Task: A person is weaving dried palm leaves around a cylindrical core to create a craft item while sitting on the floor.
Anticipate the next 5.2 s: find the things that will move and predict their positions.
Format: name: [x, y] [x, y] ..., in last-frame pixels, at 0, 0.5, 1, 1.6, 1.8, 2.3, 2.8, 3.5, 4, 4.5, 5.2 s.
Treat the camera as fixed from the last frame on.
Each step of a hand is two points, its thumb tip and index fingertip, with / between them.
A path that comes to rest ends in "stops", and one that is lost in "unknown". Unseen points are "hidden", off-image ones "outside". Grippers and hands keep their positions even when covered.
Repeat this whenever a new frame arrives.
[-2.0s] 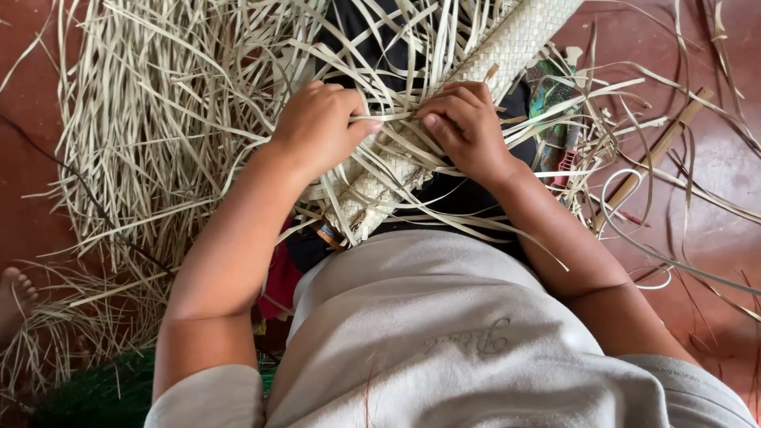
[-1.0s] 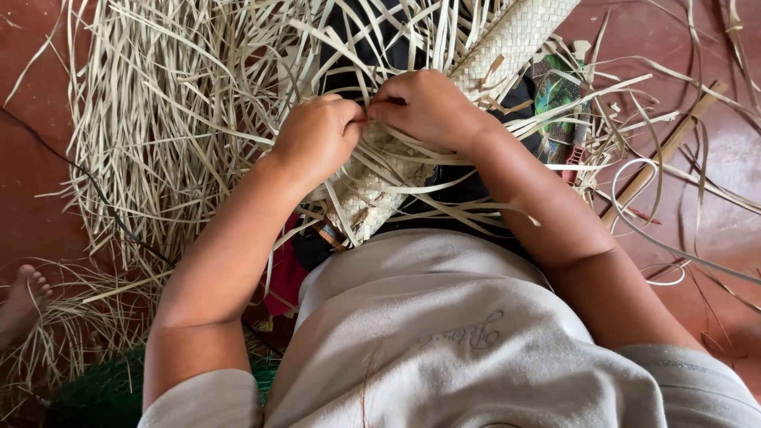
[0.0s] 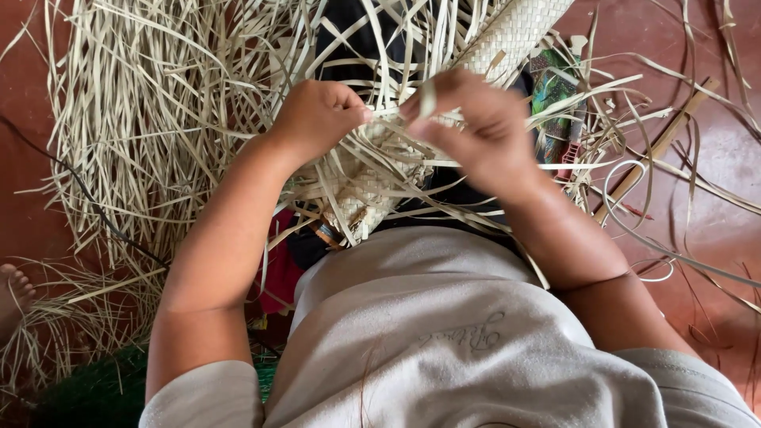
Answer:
left hand: [362, 116]/[362, 124] [364, 112]/[363, 113] [362, 115]/[362, 112] [365, 117]/[359, 122] [376, 113]/[367, 121] [363, 110]/[372, 120] [377, 113]/[370, 110] [378, 102]/[371, 117] [384, 106]/[382, 103] [386, 115]/[377, 111] [381, 105]/[384, 108]
right hand: [414, 125]/[417, 128] [393, 122]/[401, 124] outside/[448, 0] [393, 109]/[401, 100] [392, 138]/[397, 109] [405, 114]/[417, 113] unknown

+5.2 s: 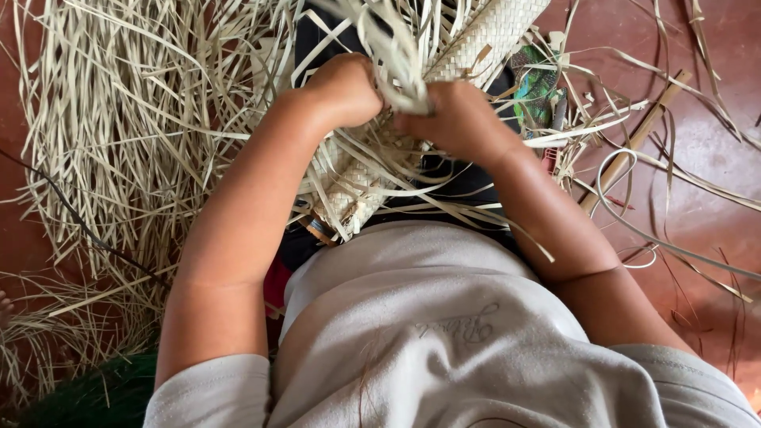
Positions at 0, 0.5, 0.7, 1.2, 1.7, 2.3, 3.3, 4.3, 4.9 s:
left hand: [366, 103]/[369, 107] [383, 103]/[367, 108] [398, 103]/[367, 106] [392, 107]/[367, 112] [390, 105]/[370, 110] [404, 23]/[393, 31] unknown
right hand: [400, 122]/[411, 119] [427, 95]/[431, 74] [426, 108]/[425, 84] [416, 83]/[409, 62] [390, 67]/[397, 50] [389, 80]/[393, 58] [453, 76]/[450, 73] [410, 102]/[407, 103] [392, 101]/[402, 99]

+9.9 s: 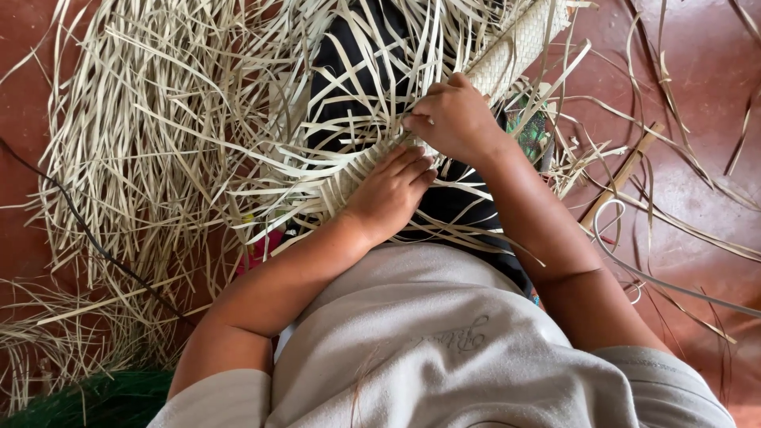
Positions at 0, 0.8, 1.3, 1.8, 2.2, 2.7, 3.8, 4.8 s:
left hand: [423, 185]/[430, 170] [414, 158]/[414, 142] [424, 176]/[430, 167] [431, 190]/[429, 186] [429, 191]/[430, 182] [430, 183]/[432, 174] [433, 205]/[427, 198] [428, 200]/[420, 195]
right hand: [408, 119]/[419, 125] [419, 110]/[420, 108] [564, 34]/outside [412, 106]/[420, 105] [411, 117]/[411, 115] [454, 76]/[439, 79] [479, 74]/[495, 44] [403, 52]/[397, 62]

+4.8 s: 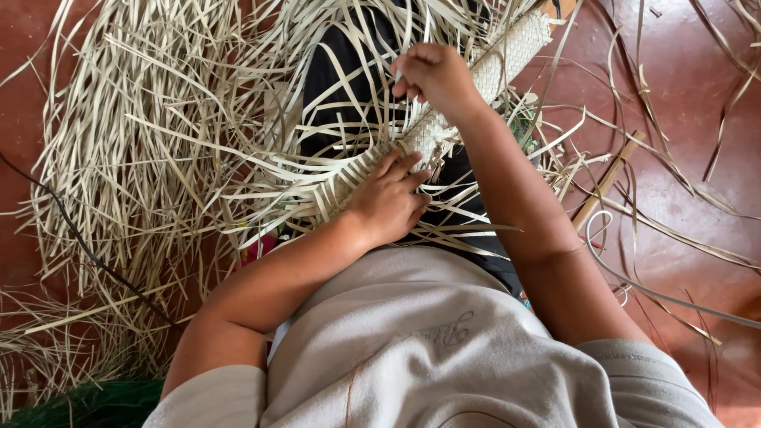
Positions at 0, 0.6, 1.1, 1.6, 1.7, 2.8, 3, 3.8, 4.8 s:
right hand: [399, 63]/[393, 73] [392, 93]/[393, 97] [391, 120]/[389, 110] [394, 104]/[395, 110] [394, 103]/[396, 109] [413, 26]/[411, 30] [435, 37]/[432, 36] [400, 131]/[406, 127] [401, 130]/[404, 138]

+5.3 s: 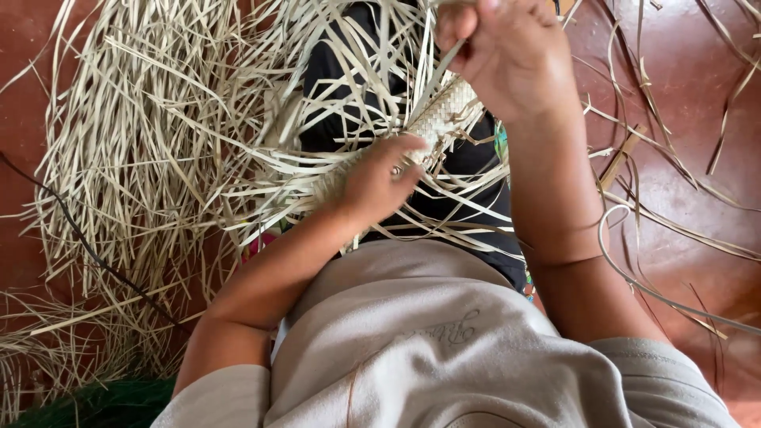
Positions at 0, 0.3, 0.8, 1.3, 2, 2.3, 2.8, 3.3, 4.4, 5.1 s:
woven palm-leaf roll with loose strands: [438, 119] [437, 118] [434, 124] [432, 122] [429, 125] [430, 124] [429, 123] [435, 131] [428, 142] [430, 141]
left hand: [421, 170]/[427, 146] [427, 171]/[430, 162] [256, 156]/[276, 177] [363, 130]/[354, 132] [349, 137]/[350, 139] [348, 140]/[350, 140] [351, 139]/[350, 138] [361, 146]/[360, 146] [364, 146]/[365, 148] [367, 147]/[366, 147]
right hand: [486, 2]/[470, 21] [561, 10]/[505, 20] [390, 124]/[395, 121] [386, 118]/[395, 116] [405, 60]/[414, 101] [382, 103]/[380, 111] [360, 122]/[368, 119] [369, 164]/[379, 156] [379, 163]/[392, 159] [390, 104]/[389, 114]

